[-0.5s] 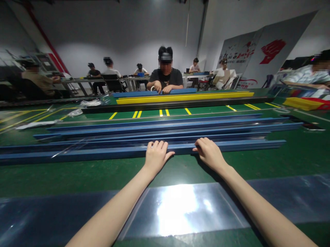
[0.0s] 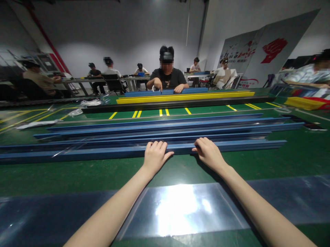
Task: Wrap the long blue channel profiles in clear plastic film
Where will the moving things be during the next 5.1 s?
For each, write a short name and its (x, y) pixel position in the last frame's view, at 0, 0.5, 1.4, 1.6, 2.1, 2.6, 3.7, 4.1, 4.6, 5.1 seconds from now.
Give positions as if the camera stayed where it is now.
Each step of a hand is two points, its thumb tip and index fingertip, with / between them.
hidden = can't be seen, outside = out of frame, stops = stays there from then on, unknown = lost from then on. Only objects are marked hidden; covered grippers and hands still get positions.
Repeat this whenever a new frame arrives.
long blue channel profile: (139, 152) (142, 152) (152, 151) (152, 151) (150, 151) (150, 152) (153, 152) stops
right hand: (194, 148)/(196, 149) (195, 148)/(197, 150) (210, 148)/(211, 149) (208, 148)/(211, 148) (195, 150)/(197, 148) stops

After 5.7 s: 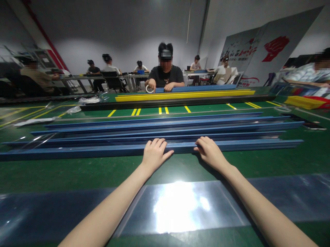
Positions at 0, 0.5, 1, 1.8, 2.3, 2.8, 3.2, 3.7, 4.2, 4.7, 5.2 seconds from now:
long blue channel profile: (152, 150) (152, 150) (152, 149) (152, 150) (152, 149) (152, 150) (152, 150) (152, 150) (152, 149) (162, 149) (165, 149)
right hand: (195, 148)/(196, 148) (195, 147)/(196, 148) (196, 147)/(196, 148) (196, 148)/(196, 149) (195, 148)/(196, 148) (195, 148)/(196, 148) (195, 148)/(196, 149) (196, 147)/(197, 149) (196, 146)/(197, 148) (207, 146)/(208, 149) (214, 146)/(214, 148)

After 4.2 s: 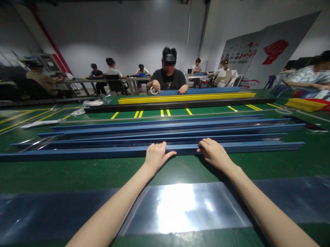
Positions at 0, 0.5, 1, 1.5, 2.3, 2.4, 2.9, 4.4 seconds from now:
long blue channel profile: (155, 151) (164, 151) (168, 151) stops
right hand: (198, 148)/(199, 150) (209, 148)/(210, 151) (216, 148)/(217, 150) (215, 148)/(216, 149) (199, 150)/(202, 147) (199, 150)/(203, 147) (199, 150)/(204, 148) (198, 150)/(205, 150)

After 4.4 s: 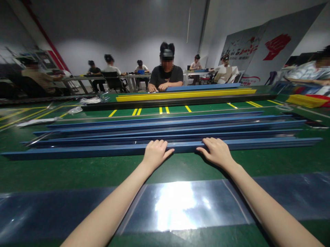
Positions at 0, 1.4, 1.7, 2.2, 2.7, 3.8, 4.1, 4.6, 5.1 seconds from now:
left hand: (173, 149)/(165, 148) (173, 149)/(165, 149) (173, 150)/(165, 149) (173, 149)/(166, 147) (174, 149)/(165, 147) (173, 149)/(164, 149) (173, 149)/(165, 149) (166, 145)/(166, 147) (164, 144)/(165, 147)
right hand: (197, 147)/(204, 147) (197, 148)/(204, 148) (197, 148)/(204, 147) (197, 148)/(204, 148) (197, 148)/(204, 148) (197, 148)/(204, 148) (197, 148)/(203, 147) (190, 149)/(189, 147) (175, 149)/(178, 148)

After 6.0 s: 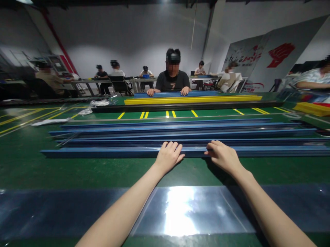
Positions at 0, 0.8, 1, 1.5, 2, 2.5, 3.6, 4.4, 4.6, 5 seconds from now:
long blue channel profile: (199, 152) (200, 152) (201, 152) (210, 152) stops
left hand: (184, 155)/(181, 147) (184, 155)/(175, 150) (184, 155)/(176, 151) (184, 155)/(178, 148) (184, 155)/(177, 151) (184, 155)/(176, 152) stops
right hand: (207, 151)/(208, 153) (203, 152)/(209, 152) (197, 153)/(203, 153) (206, 151)/(213, 153) stops

